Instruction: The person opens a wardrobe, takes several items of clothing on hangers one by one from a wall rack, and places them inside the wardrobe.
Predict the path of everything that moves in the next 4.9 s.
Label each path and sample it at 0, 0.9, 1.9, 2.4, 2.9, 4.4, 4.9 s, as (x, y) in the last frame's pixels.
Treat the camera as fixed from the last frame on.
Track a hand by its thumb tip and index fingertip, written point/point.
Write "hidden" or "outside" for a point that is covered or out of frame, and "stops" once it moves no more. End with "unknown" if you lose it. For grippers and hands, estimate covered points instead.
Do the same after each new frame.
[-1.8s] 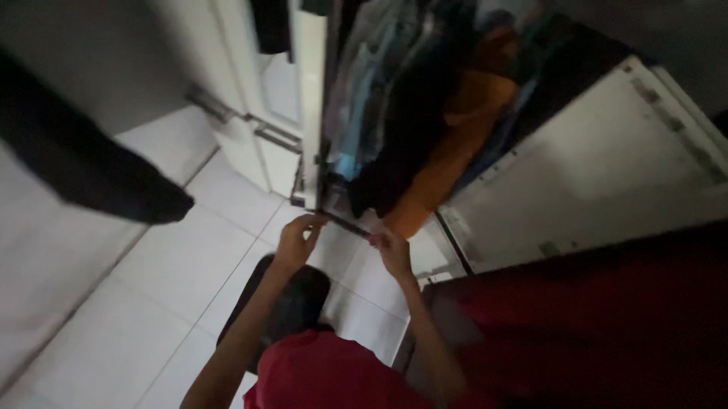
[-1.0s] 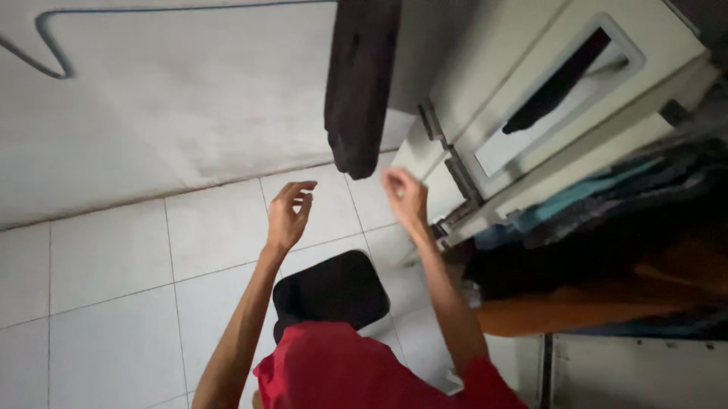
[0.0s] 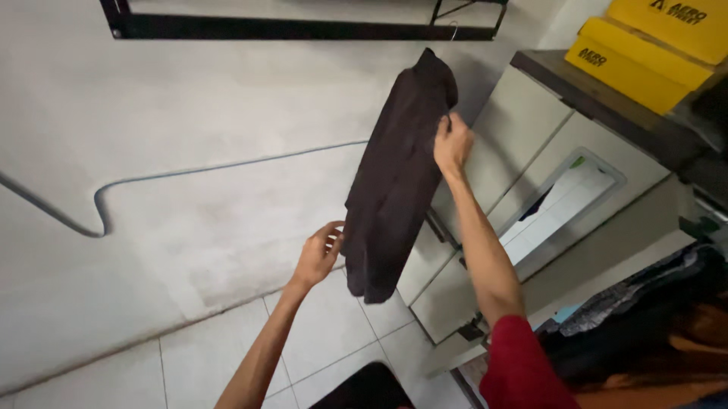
dark shirt on a hanger: (396, 182) (417, 206) outside outside outside (721, 356) (692, 355)
left hand: (342, 236)/(344, 222) (397, 208)/(397, 185) (530, 361)/(539, 359) outside/(684, 402) outside outside outside
right hand: (444, 115)/(446, 121) (458, 217)/(456, 221) outside outside outside outside outside

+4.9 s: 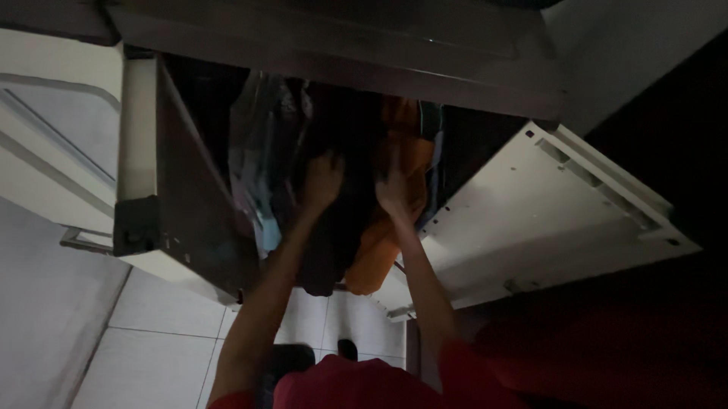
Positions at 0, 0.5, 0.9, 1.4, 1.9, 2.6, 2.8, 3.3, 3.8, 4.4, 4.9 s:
dark shirt on a hanger: (341, 204) (338, 214) (333, 204) (331, 184) (327, 196) (333, 189) (342, 187) stops
left hand: (340, 161)/(336, 151) (333, 193)/(326, 191) (331, 216)/(321, 214) (325, 211)/(321, 215) (319, 217)/(316, 214) (335, 236)/(313, 213) (336, 226)/(328, 214) (320, 214)/(305, 206) (326, 196)/(322, 192) (348, 183)/(341, 167) (358, 201)/(355, 187)
right hand: (379, 171)/(397, 142) (401, 222)/(399, 193) (328, 195)/(327, 188) (325, 186)/(325, 183) (317, 164)/(318, 163) (369, 244)/(375, 240) (376, 234)/(390, 224) (388, 232)/(398, 223) (385, 220)/(385, 213) (395, 208)/(411, 201) (398, 197)/(410, 184)

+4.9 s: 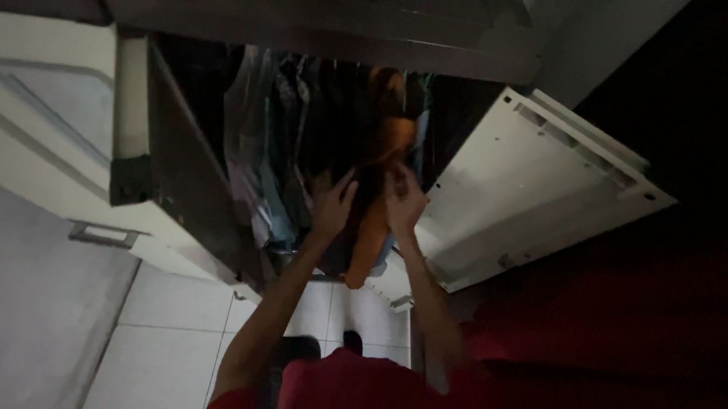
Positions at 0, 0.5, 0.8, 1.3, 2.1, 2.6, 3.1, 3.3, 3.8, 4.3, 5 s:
cream wardrobe door with lock: (188, 182) (188, 182) (188, 182) (188, 182) (188, 182) (188, 182) (214, 197) (241, 194) (292, 177) (305, 156) (295, 166)
plain cream wardrobe door: (529, 187) (529, 187) (529, 187) (529, 187) (529, 187) (529, 187) (529, 187) (529, 187) (529, 192) (532, 189) (462, 211)
left hand: (352, 183)/(348, 170) (273, 157)/(268, 154) (263, 168)/(248, 161) (261, 189)/(255, 187) (287, 206)/(277, 194) (302, 261)/(302, 244) (228, 257)/(190, 248) (257, 263)/(232, 248) (337, 225)/(329, 196) (349, 212)/(346, 176) (338, 222)/(339, 185)
right hand: (391, 176)/(402, 162) (352, 175)/(353, 172) (352, 182)/(352, 176) (347, 186)/(359, 169) (299, 209)/(304, 183) (333, 244)/(332, 231) (408, 267)/(411, 260) (434, 278)/(442, 266) (506, 266)/(542, 260) (529, 245)/(571, 243) (436, 278)/(450, 270)

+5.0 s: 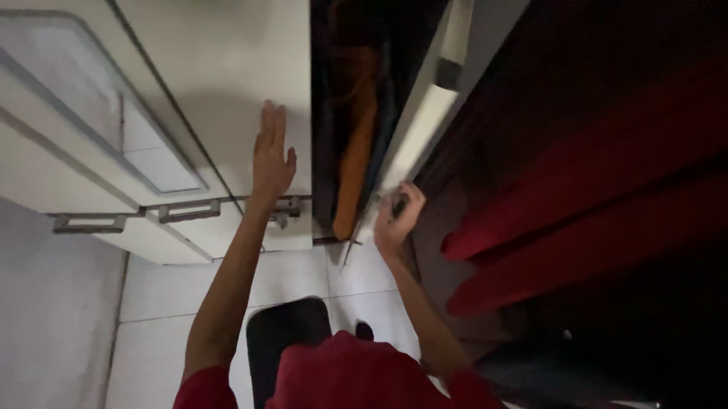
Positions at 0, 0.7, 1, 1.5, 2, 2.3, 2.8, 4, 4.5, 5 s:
cream wardrobe door with lock: (239, 102) (244, 97) (228, 69) (221, 75) (216, 74) (216, 71) (216, 71) (216, 80) stops
plain cream wardrobe door: (415, 131) (382, 88) (379, 70) (368, 83) (367, 77) (363, 78) (372, 78) (359, 82) (377, 74) (377, 73)
left hand: (288, 150)/(280, 107) (281, 134)/(271, 93) (273, 100)/(242, 31) (225, 104)/(202, 45) (226, 100)/(200, 42) (253, 95)/(214, 38) (259, 94)/(215, 38) (258, 120)/(234, 56) (258, 116)/(242, 70) (260, 118)/(246, 75)
right hand: (391, 192)/(402, 181) (324, 121)/(320, 89) (318, 78)/(337, 41) (320, 93)/(335, 40) (313, 84)/(330, 34) (309, 83)/(328, 37) (309, 85)/(330, 40) (306, 117)/(311, 70) (296, 110)/(312, 61) (296, 111)/(313, 59)

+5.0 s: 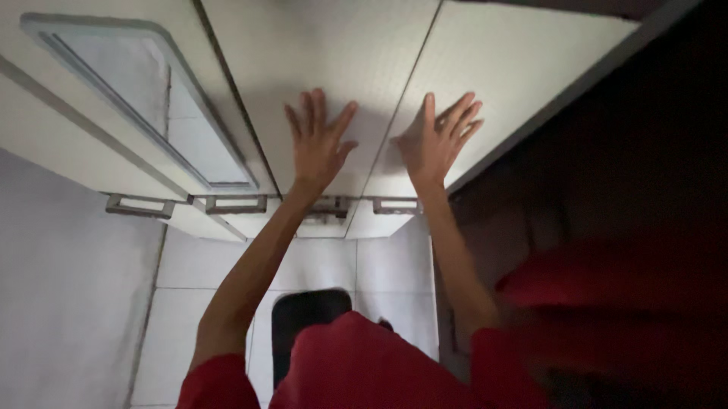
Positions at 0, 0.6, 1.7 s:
cream wardrobe door with lock: (318, 97) (327, 123) (313, 91)
plain cream wardrobe door: (478, 97) (459, 130) (464, 105)
left hand: (355, 144)/(353, 103) (319, 137)/(355, 115) (319, 136)/(339, 107)

